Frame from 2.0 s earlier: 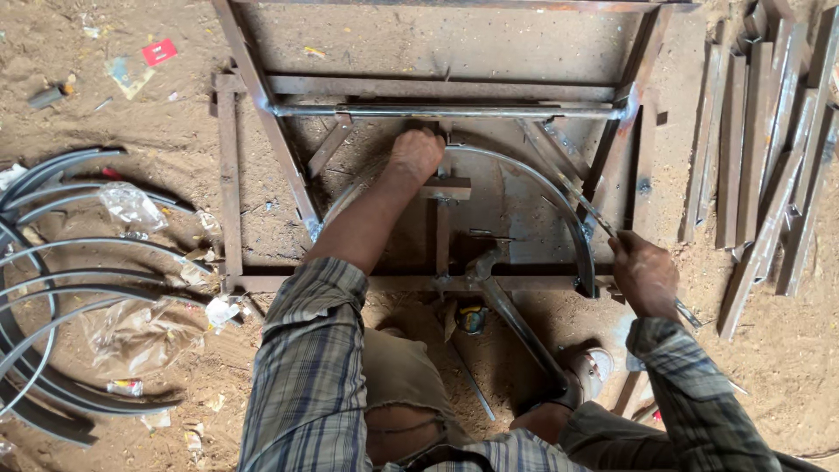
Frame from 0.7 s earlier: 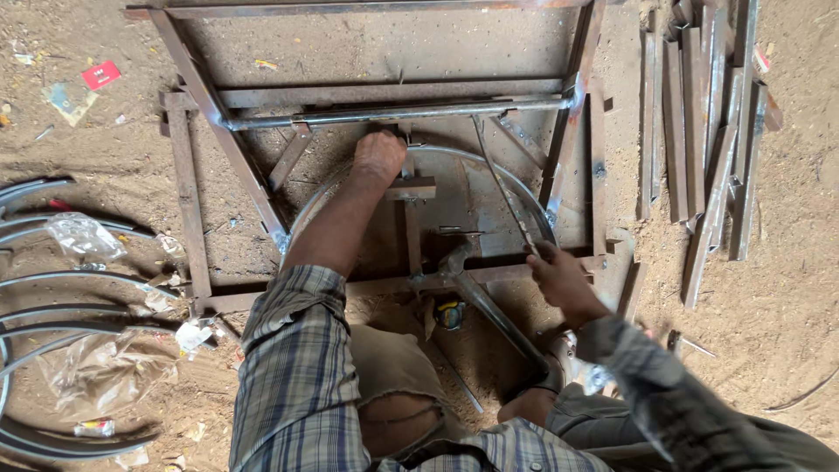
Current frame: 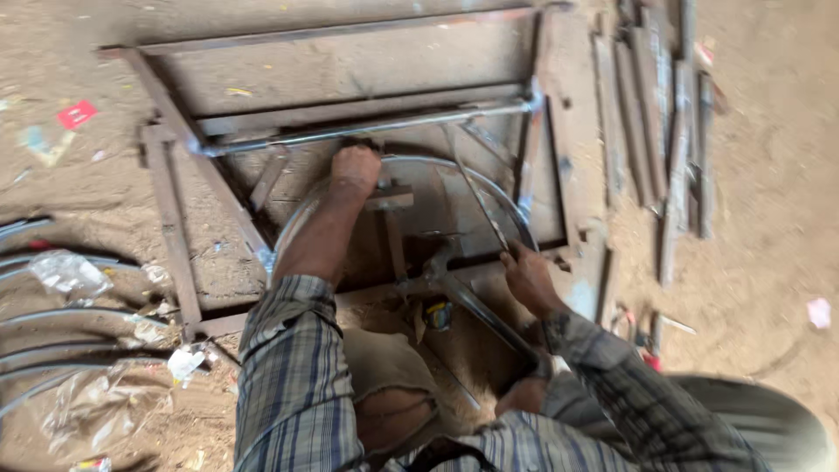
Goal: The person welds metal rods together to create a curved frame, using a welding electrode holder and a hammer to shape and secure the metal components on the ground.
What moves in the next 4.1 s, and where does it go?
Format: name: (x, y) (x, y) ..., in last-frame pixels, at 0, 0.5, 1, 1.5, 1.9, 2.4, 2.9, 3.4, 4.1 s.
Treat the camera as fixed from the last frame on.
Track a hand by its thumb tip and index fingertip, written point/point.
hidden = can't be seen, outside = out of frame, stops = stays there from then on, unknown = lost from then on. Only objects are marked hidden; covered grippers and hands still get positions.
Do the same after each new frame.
long thin metal pry rod: (480, 199) (517, 194) (496, 166) (492, 177) (495, 177) (488, 223) (423, 258) (404, 242) (395, 233)
left hand: (368, 168)/(367, 167) (361, 177)/(356, 163) (362, 189)/(360, 159) (363, 179)/(359, 164) (366, 178)/(363, 172) (366, 170)/(363, 169) (366, 167)/(363, 165) stops
right hand: (504, 255)/(508, 244) (547, 259)/(547, 255) (502, 214)/(513, 204) (522, 215)/(511, 210) (530, 214)/(508, 221) (523, 314)/(518, 303) (483, 323)/(476, 323) (460, 313)/(455, 314) (433, 293)/(428, 297)

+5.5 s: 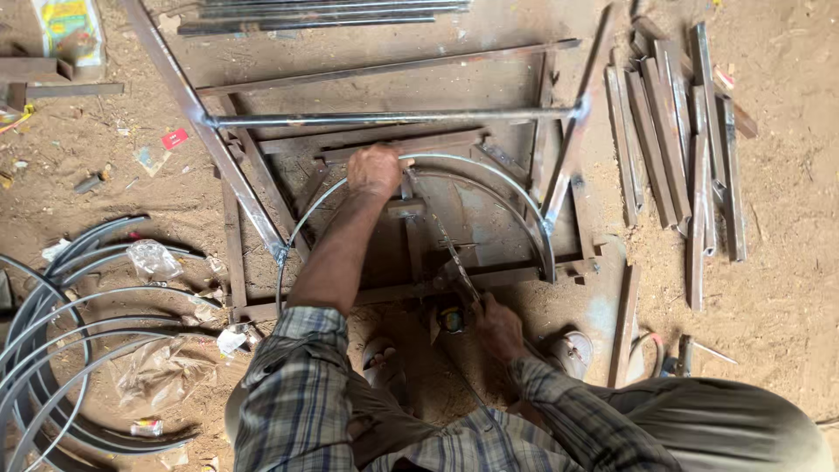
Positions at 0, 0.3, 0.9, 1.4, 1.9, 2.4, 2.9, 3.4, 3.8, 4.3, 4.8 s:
welded steel frame with arch, two legs and crossbar: (391, 115) (439, 94) (398, 12) (363, 44) (361, 150) (422, 153) (416, 156) (419, 158) (428, 148) (422, 132) (411, 133)
long thin metal pry rod: (446, 243) (455, 277) stops
left hand: (410, 165)/(398, 158) (437, 154)/(417, 141) outside outside (334, 181)/(368, 166) (396, 178)/(413, 176) (445, 173)/(435, 187) (415, 212)/(412, 148) (427, 161)/(424, 150) (416, 150)/(419, 126) (406, 158)/(413, 122)
right hand: (473, 304)/(484, 305) (494, 220)/(494, 213) (498, 168)/(502, 138) (719, 256)/(705, 236) (774, 244)/(754, 227) (726, 244)/(715, 229) (697, 246)/(687, 235) (658, 264)/(674, 244) (651, 274)/(664, 244) (644, 307)/(656, 270) (649, 313)/(657, 273)

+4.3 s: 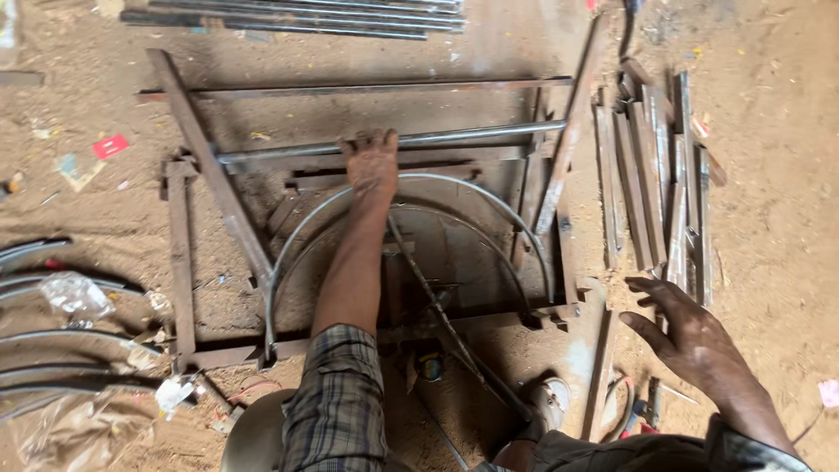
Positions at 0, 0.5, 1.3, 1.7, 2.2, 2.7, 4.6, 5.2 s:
welded steel frame with arch, two legs and crossbar: (393, 142) (382, 143) (385, 148) (385, 150) (392, 153) (392, 152) (371, 165) (381, 165)
left hand: (387, 159)/(389, 135) (375, 168)/(383, 131) (374, 172)/(382, 131) (377, 182)/(385, 140) (387, 180)/(389, 136) (376, 181)/(387, 143) (394, 200)/(374, 157) (401, 210)/(388, 162)
right hand: (623, 319)/(631, 281) (629, 324)/(635, 284) (624, 342)/(624, 297) (615, 341)/(617, 295) (609, 331)/(604, 293) (612, 337)/(607, 294) (604, 304)/(609, 268) (613, 308)/(616, 271)

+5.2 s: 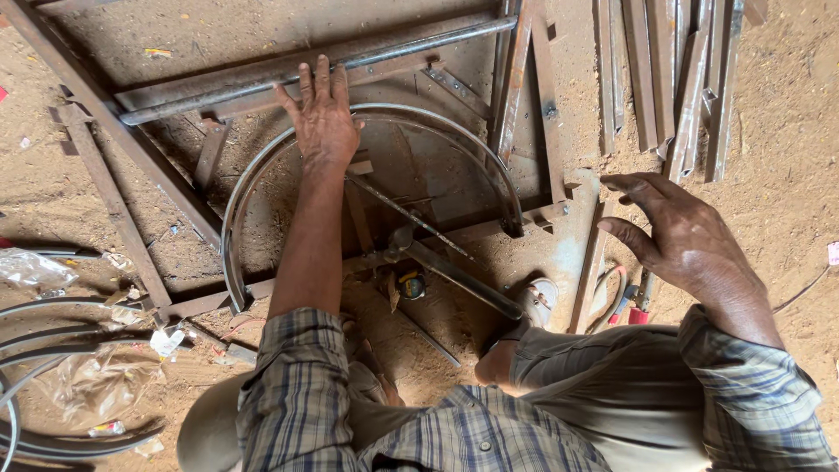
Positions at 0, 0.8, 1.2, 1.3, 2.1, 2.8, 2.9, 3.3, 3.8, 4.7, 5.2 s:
welded steel frame with arch, two legs and crossbar: (325, 68) (312, 85) stops
red and blue welding electrode holder: (640, 300) (640, 300) (664, 283) (669, 280) (696, 261) (713, 209) (641, 232) (561, 237) (530, 221) (524, 213) (525, 213)
left hand: (361, 123)/(335, 62) (375, 173)/(363, 134) (346, 307)/(318, 241) (362, 312)/(339, 251) (363, 312)/(352, 255) (552, 352)/(539, 299) (563, 330)/(540, 272) (539, 262)/(546, 254) (508, 231)/(521, 224) (501, 222)/(510, 213) (503, 221)/(513, 216)
right hand: (603, 228)/(610, 182) (696, 235)/(712, 194) (661, 277)/(667, 279) (624, 279)/(629, 287) (664, 259)/(671, 251) (668, 240)/(690, 193) (613, 263)/(629, 219) (546, 271)/(553, 248) (521, 252)/(535, 234) (515, 246)/(531, 225) (516, 247)/(529, 226)

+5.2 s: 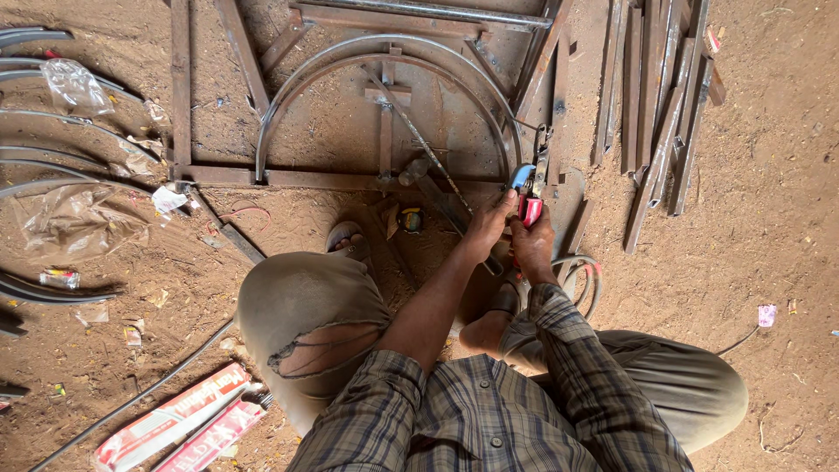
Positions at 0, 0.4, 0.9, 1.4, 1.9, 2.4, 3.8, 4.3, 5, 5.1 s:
left hand: (511, 191)/(516, 195) (510, 191)/(517, 194) (510, 191)/(519, 194) (512, 192)/(518, 197) (499, 192)/(508, 196) (502, 191)/(512, 195) (505, 198)/(514, 202) (503, 200)/(512, 208) (505, 203)/(506, 210) (508, 209)/(507, 203)
right hand: (515, 218)/(529, 205) (513, 218)/(527, 205) (512, 217)/(527, 205) (513, 220)/(527, 208) (501, 217)/(514, 203) (505, 215)/(521, 200) (507, 220)/(517, 212) (506, 225)/(518, 215) (506, 227)/(513, 221) (506, 224)/(515, 213)

